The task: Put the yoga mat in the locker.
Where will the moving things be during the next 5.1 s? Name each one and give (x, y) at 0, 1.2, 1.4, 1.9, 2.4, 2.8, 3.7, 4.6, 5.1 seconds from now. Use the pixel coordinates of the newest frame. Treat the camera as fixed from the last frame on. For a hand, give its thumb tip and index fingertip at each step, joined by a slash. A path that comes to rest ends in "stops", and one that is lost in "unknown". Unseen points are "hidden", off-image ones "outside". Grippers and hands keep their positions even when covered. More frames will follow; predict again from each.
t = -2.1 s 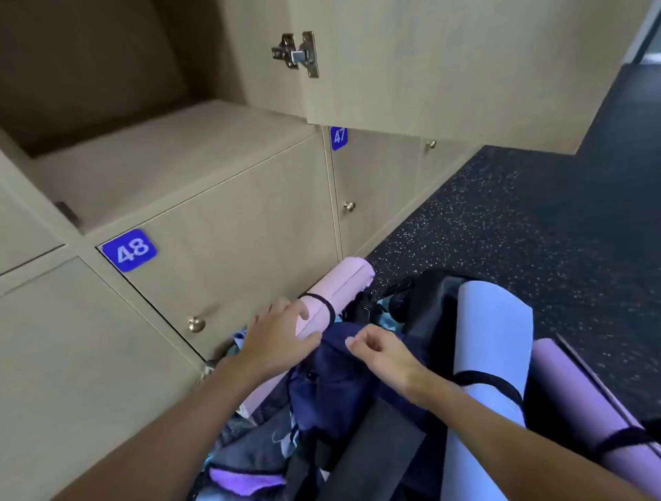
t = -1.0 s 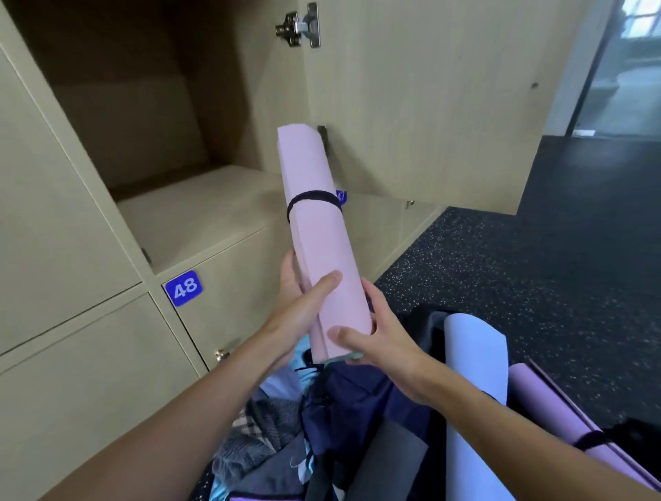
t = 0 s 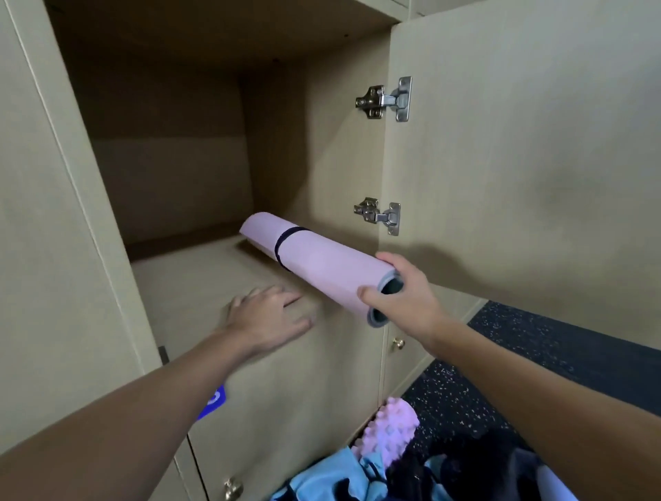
pink rolled yoga mat: (315, 260) (288, 223) (285, 223) (277, 219) (276, 219) (296, 222) stops
light blue rolled yoga mat: (553, 486) hidden hidden hidden hidden hidden outside (504, 488) (306, 282)
left hand: (315, 312)/(302, 292) (316, 303)/(307, 281) (316, 303)/(308, 279) (317, 301)/(308, 276) (317, 303)/(307, 277) (319, 313)/(309, 292) outside (459, 417)/(375, 336) (299, 281)/(256, 249)
right hand: (359, 290)/(371, 256) (323, 247)/(332, 223) (318, 246)/(328, 222) (309, 245)/(319, 222) (312, 244)/(318, 220) (323, 263)/(338, 242) outside outside (382, 338)/(390, 321)

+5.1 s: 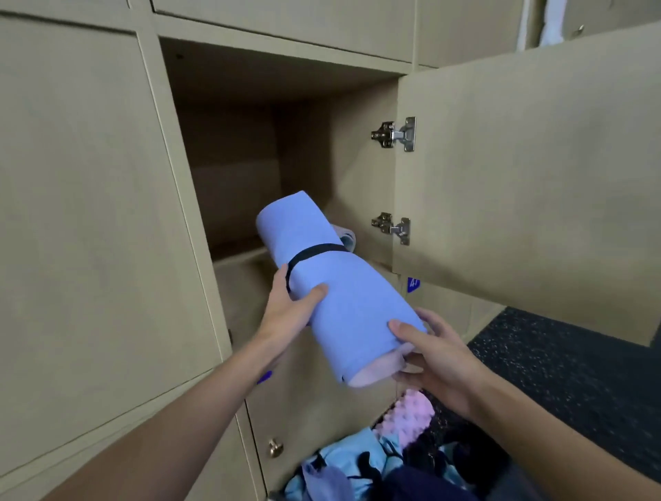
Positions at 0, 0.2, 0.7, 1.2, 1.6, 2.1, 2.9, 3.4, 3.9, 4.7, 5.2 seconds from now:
light blue rolled yoga mat: (333, 284) (309, 275) (301, 263) (289, 253) (285, 248) (276, 243) stops
dark gray rolled yoga mat: outside outside outside outside outside outside outside outside outside (390, 389) (334, 328)
left hand: (328, 283)/(295, 259) (313, 283)/(290, 266) (319, 283)/(297, 264) (313, 288)/(288, 266) (330, 308)/(293, 272) (329, 312)/(304, 287) (332, 316)/(316, 298) outside outside (395, 327)/(346, 288) (363, 334)/(315, 294)
right hand: (389, 325)/(396, 314) (356, 283)/(373, 277) (329, 289)/(332, 263) (310, 270)/(319, 252) (301, 270)/(315, 252) (293, 260)/(307, 241) (340, 287)/(346, 277) outside outside (384, 479)/(412, 374) (363, 425)/(380, 348)

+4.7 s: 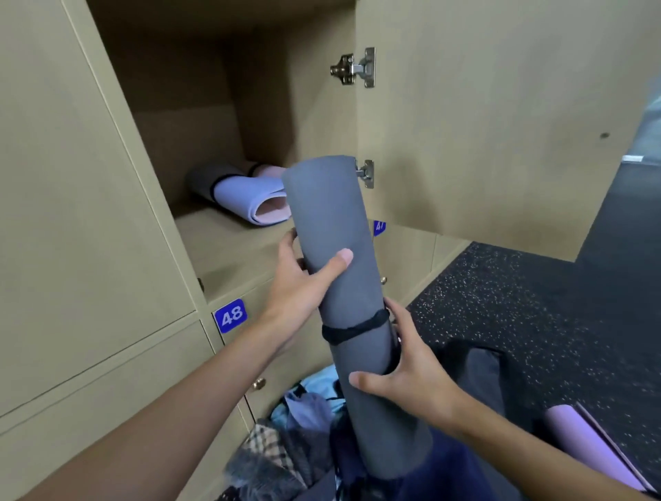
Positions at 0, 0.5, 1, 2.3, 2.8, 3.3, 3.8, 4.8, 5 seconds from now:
dark gray rolled yoga mat: (353, 310) (297, 263) (236, 229) (222, 204) (219, 201) (213, 198) (210, 198) hidden hidden
left hand: (356, 255)/(310, 226) (328, 268)/(281, 235) (281, 243)/(234, 222) (235, 222)/(228, 204) (239, 212)/(226, 202) (246, 205)/(231, 199) (249, 211)/(220, 199) (593, 464)/(574, 440) outside/(607, 493)
right hand: (350, 381)/(372, 296) (332, 344)/(345, 279) (283, 266)/(291, 235) (279, 246)/(286, 229) (280, 246)/(287, 230) (280, 245)/(286, 229) (280, 245)/(286, 229) (639, 496)/outside outside

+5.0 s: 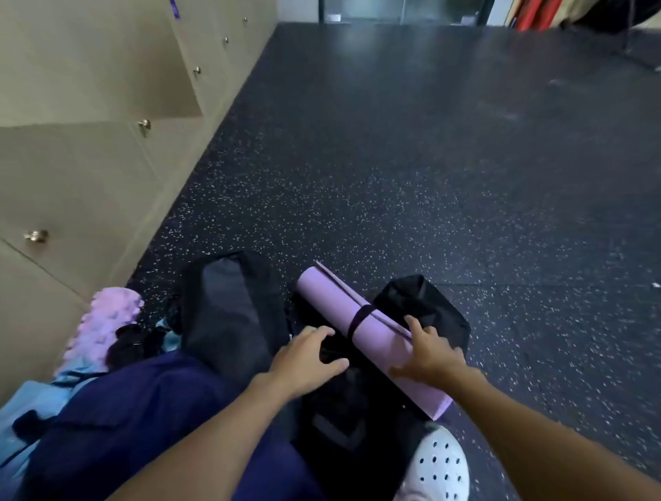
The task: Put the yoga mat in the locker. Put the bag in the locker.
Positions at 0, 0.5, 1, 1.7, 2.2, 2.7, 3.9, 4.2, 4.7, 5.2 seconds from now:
purple rolled yoga mat: (372, 336) (345, 288) outside hidden hidden hidden hidden hidden hidden hidden
navy blue duffel bag: (155, 429) (155, 429) (155, 429) (155, 429) (155, 429) (155, 429) (155, 429) (155, 429) (155, 429) (154, 487)
left hand: (348, 362)/(334, 331) (352, 346)/(321, 310) (35, 305)/outside unknown
right hand: (385, 370)/(405, 317) (377, 352)/(390, 300) (98, 452)/(115, 294) unknown

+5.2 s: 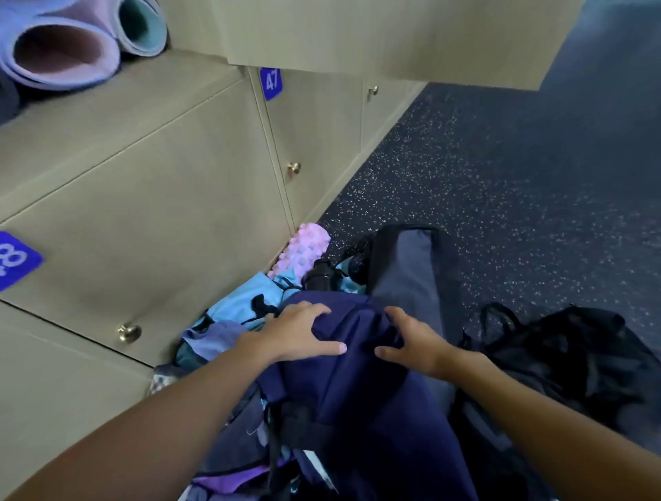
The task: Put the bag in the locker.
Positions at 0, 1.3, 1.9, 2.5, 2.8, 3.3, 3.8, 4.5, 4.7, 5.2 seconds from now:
navy blue duffel bag: (367, 398) (365, 344) (361, 323) (372, 327) (368, 327) (392, 342) (395, 349) (384, 340) (397, 344) (438, 358)
left hand: (346, 349)/(329, 312) (317, 307)/(317, 271) (349, 382)/(364, 324) (360, 403)/(388, 340) (359, 404)/(383, 342) (367, 368)/(401, 312) (340, 375)/(376, 334) (350, 380)/(376, 318) (340, 371)/(365, 307) (343, 303)/(361, 264)
right hand: (375, 352)/(384, 311) (392, 305)/(399, 280) (406, 380)/(402, 359) (388, 427)/(407, 360) (382, 455)/(404, 385) (465, 367)/(473, 378) (414, 413)/(413, 391) (414, 417)/(401, 368) (452, 391)/(430, 366) (529, 321)/(502, 313)

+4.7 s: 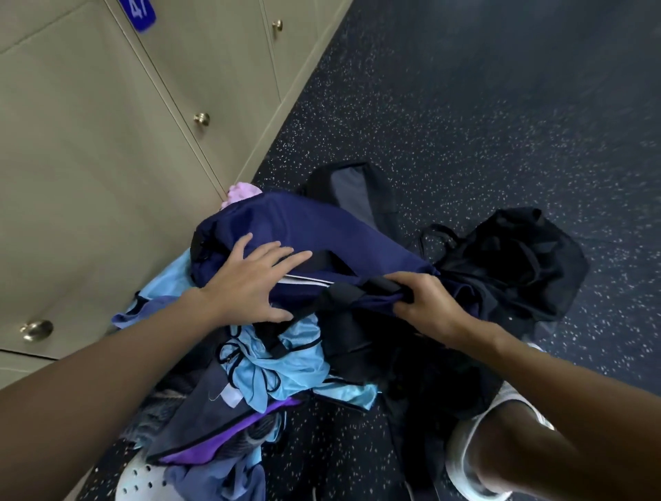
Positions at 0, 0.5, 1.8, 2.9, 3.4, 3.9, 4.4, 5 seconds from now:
navy blue duffel bag: (336, 269) (357, 244) (233, 204) outside outside outside outside outside
left hand: (293, 317)/(306, 248) (272, 239)/(282, 194) (147, 146)/(164, 99) unknown
right hand: (401, 306)/(377, 289) (450, 212)/(423, 209) (339, 167)/(313, 89) outside outside outside outside outside

